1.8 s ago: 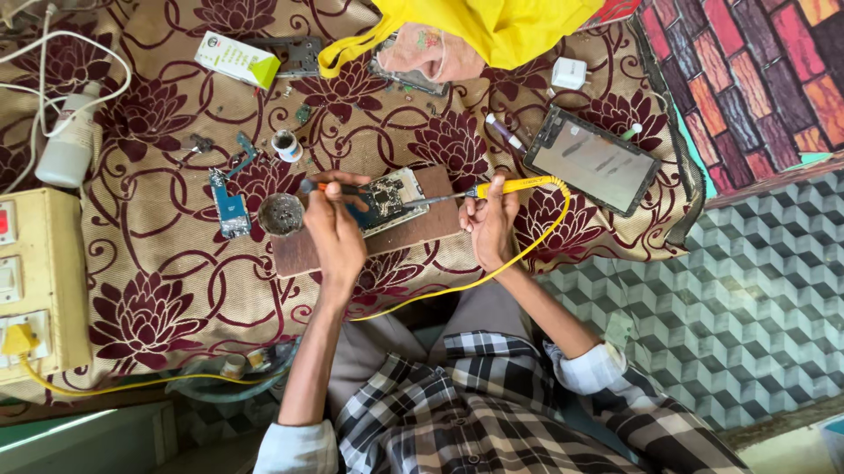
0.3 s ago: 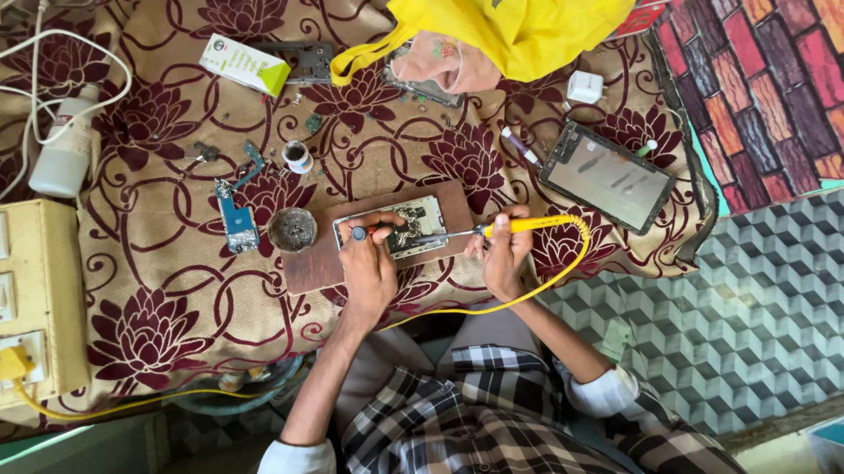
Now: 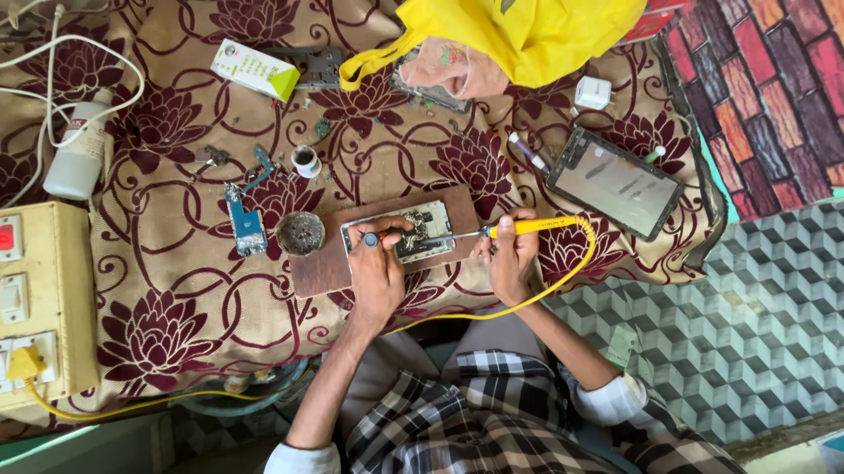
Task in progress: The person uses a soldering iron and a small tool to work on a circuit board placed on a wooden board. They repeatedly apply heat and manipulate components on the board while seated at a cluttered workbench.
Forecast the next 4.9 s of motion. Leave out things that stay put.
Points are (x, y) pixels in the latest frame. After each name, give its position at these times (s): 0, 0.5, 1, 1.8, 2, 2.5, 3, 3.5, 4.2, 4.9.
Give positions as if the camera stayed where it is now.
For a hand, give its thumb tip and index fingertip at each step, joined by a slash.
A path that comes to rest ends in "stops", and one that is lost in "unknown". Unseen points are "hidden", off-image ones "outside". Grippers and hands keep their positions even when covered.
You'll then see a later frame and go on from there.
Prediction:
yellow soldering iron: (506, 230) (510, 227) (501, 229) (495, 223) (493, 224) (494, 219) (460, 170) (452, 171) (495, 242) (500, 271)
right hand: (506, 220)/(503, 223) (511, 219)/(505, 222) (498, 221)/(497, 224) (493, 215)/(491, 222) (491, 212)/(488, 221) (489, 211)/(486, 218) (443, 175)/(449, 178) (430, 180)/(440, 177) (480, 236)/(489, 232) (480, 264)/(496, 255)

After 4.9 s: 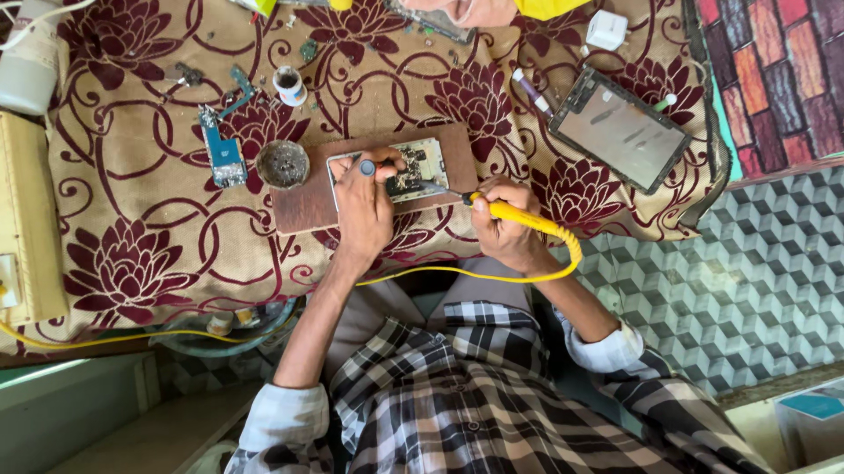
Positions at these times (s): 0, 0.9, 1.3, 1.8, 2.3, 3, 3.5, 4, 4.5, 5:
yellow soldering iron: (498, 209) (509, 163) (502, 160) (492, 155) (488, 178) (495, 173) (515, 186) (506, 189) (500, 187) (497, 154)
right hand: (478, 201)/(496, 192) (503, 148)/(507, 155) (494, 144)/(495, 155) (475, 149)/(486, 154) (469, 171)/(480, 172) (486, 163)/(486, 172) (516, 177)/(512, 177) (498, 178)/(500, 178) (487, 175)/(493, 181) (482, 144)/(486, 154)

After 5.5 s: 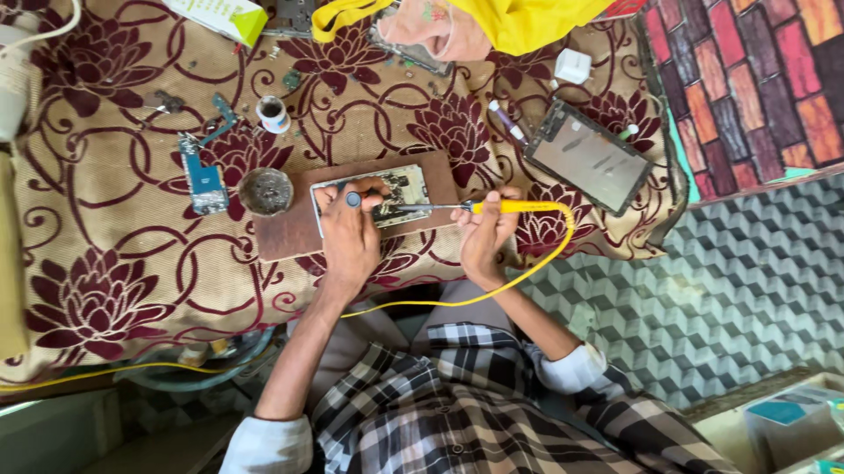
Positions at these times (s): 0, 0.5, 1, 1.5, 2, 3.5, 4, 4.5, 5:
yellow soldering iron: (496, 207) (481, 212) (478, 220) (480, 237) (485, 226) (488, 231) (490, 226) (492, 221) (491, 204)
right hand: (494, 194)/(491, 195) (476, 205)/(475, 205) (466, 212)/(471, 211) (465, 233)/(477, 226) (473, 224)/(478, 219) (475, 221)/(482, 221) (480, 221)/(484, 216) (483, 216)/(487, 214) (483, 194)/(481, 197)

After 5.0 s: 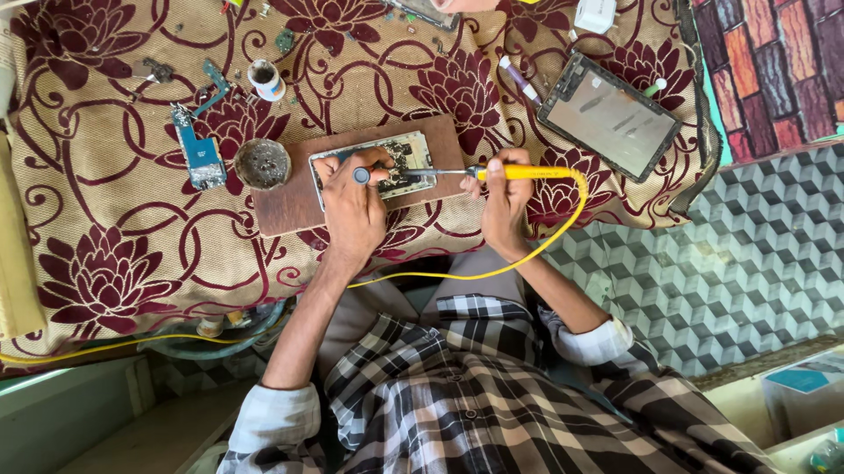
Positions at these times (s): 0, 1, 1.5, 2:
small screwdriver with blue-grey cap: (363, 175) (360, 178) (363, 175) (347, 167)
left hand: (370, 177)/(383, 175) (368, 175)/(380, 171) (371, 171)/(381, 173) (366, 158)/(376, 161)

